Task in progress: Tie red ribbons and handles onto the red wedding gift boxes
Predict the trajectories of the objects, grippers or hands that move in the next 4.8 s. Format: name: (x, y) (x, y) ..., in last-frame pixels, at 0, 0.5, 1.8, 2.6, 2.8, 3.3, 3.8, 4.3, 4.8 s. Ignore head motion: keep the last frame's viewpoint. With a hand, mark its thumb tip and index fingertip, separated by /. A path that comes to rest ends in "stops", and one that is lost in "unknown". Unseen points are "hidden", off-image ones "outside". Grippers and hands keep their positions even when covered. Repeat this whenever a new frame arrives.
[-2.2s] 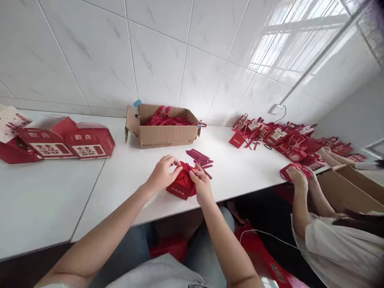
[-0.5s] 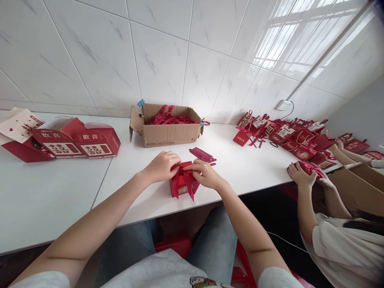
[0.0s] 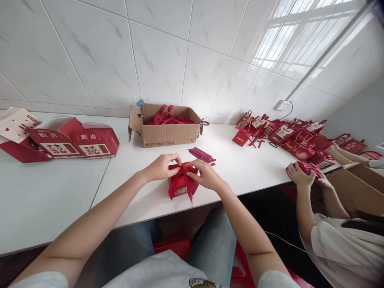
left hand: (179, 168)/(181, 168) (181, 169)/(183, 171) (177, 175)/(180, 175) (186, 175)/(183, 175) (184, 173)/(184, 174) (186, 171)/(181, 169) (184, 173)/(181, 173) (186, 166)/(182, 174) (186, 168)/(177, 173)
right hand: (189, 173)/(183, 168) (192, 175)/(179, 169) (192, 176)/(179, 178) (192, 176)/(179, 178) (191, 177)/(178, 178) (192, 176)/(178, 178) (192, 176)/(178, 178) (191, 175)/(178, 177) (191, 175)/(184, 174)

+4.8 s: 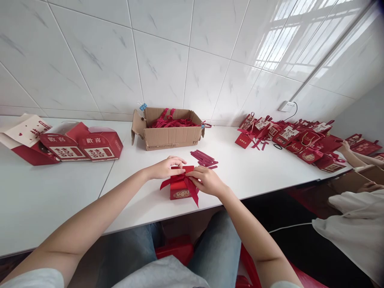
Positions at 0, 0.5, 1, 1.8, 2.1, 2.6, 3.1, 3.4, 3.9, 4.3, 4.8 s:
left hand: (187, 171)/(178, 175) (184, 169)/(176, 173) (183, 170)/(176, 173) (184, 169)/(177, 171) (182, 168)/(178, 171) (188, 175)/(185, 176) (186, 178)/(184, 179) (186, 177)/(184, 179) (180, 168)/(182, 166) (184, 170)/(182, 171) (188, 169)/(178, 175)
right hand: (192, 177)/(186, 177) (193, 180)/(183, 175) (194, 182)/(183, 176) (194, 185)/(178, 182) (194, 181)/(184, 175) (194, 171)/(193, 173) (195, 170)/(194, 173) (198, 171)/(197, 174) (196, 177)/(193, 167) (191, 178)/(185, 176) (193, 180)/(182, 178)

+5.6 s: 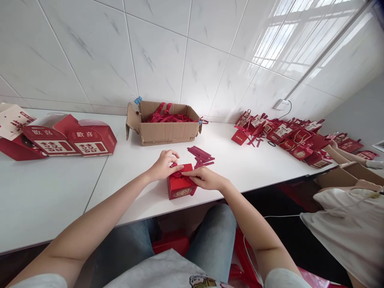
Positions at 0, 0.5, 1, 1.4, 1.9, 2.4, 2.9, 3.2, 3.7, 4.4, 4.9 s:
left hand: (184, 166)/(175, 170) (177, 160)/(175, 157) (171, 174)/(164, 185) (171, 188)/(164, 199) (194, 185)/(199, 180) (194, 183)/(198, 180) (184, 184)/(184, 185) (176, 180)/(174, 183) (179, 185)/(178, 189) (170, 191)/(168, 196) (179, 162)/(180, 162)
right hand: (192, 178)/(180, 175) (197, 171)/(194, 162) (181, 171)/(182, 172) (182, 169)/(186, 172) (182, 169)/(188, 170) (182, 168)/(187, 170) (184, 167)/(187, 168) (184, 167)/(188, 169) (181, 166)/(187, 169) (189, 162)/(190, 163) (194, 170)/(193, 165)

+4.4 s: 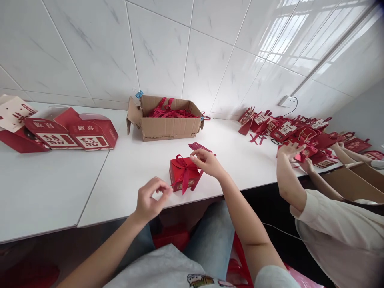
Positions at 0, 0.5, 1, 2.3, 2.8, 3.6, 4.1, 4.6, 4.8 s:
small red gift box with ribbon bow: (184, 174) (184, 175) (184, 174) (239, 139) stops
red and cream gift box with cartoon couple: (17, 124) (17, 124) (17, 124) (17, 124) outside (170, 145) (178, 139) (184, 132) (186, 137)
left hand: (170, 186)/(168, 191) (180, 158)/(180, 158) (170, 186)/(169, 179) (100, 154)/(78, 147) outside (164, 140)/(154, 125) (173, 136)/(171, 140) (180, 131)/(179, 137) (155, 106)/(154, 109)
right hand: (190, 158)/(191, 159) (194, 166)/(194, 161) (194, 190)/(199, 158) (226, 175)/(228, 172) (227, 176)/(228, 172) (180, 149)/(191, 128) (183, 143)/(185, 143) (191, 140)/(193, 143) (193, 137)/(192, 139)

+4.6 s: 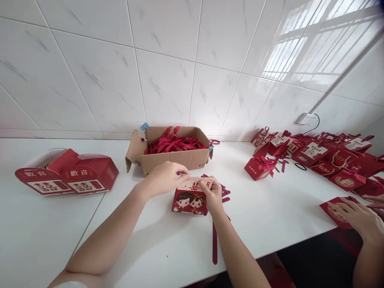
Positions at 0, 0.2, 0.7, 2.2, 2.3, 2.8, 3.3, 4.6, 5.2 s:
red and cream gift box with cartoon couple: (190, 197) (192, 196) (188, 209) (195, 209) (196, 210) (196, 208) (195, 207) (191, 209) (187, 209)
dark red handle strip: hidden hidden hidden hidden hidden hidden hidden (119, 207) (175, 173)
left hand: (187, 175)/(186, 180) (159, 142)/(158, 144) (189, 145)/(182, 145) (153, 168)/(154, 168) (162, 171)/(162, 172) (165, 169)/(168, 167) (169, 169)/(167, 168) (136, 172)/(128, 182) (185, 175)/(182, 178)
right hand: (201, 181)/(203, 184) (203, 177)/(203, 178) (376, 206)/outside (198, 191)/(198, 194) (198, 191)/(198, 195) (198, 192)/(198, 195) (198, 191)/(198, 194) (197, 193)/(197, 192) (194, 197)/(197, 197)

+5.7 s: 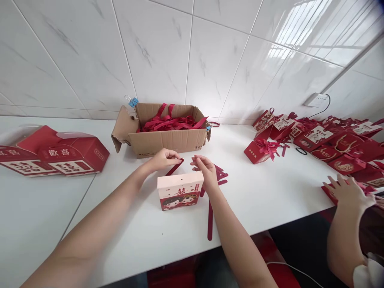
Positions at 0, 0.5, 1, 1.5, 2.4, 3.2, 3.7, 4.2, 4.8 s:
red and cream gift box with cartoon couple: (180, 191) (180, 191) (180, 191) (180, 191) (183, 191) (164, 202) (169, 206) (171, 205) (171, 201)
dark red handle strip: (174, 168) (179, 169) (180, 171) (176, 171) (204, 193) (198, 180) (198, 183) (198, 181) (198, 178)
left hand: (184, 160)/(181, 163) (186, 162)/(184, 167) (187, 164)/(186, 168) (185, 162)/(184, 166) (150, 171)/(170, 170) (158, 190)/(152, 178) (163, 200)/(154, 195) (162, 198)/(154, 190) (159, 196)/(158, 183)
right hand: (197, 158)/(194, 156) (186, 163)/(187, 163) (188, 162)/(188, 166) (185, 164)/(186, 165) (196, 163)/(197, 164) (206, 168)/(207, 168) (204, 169)/(206, 170) (204, 165)/(205, 168) (198, 171)/(202, 172)

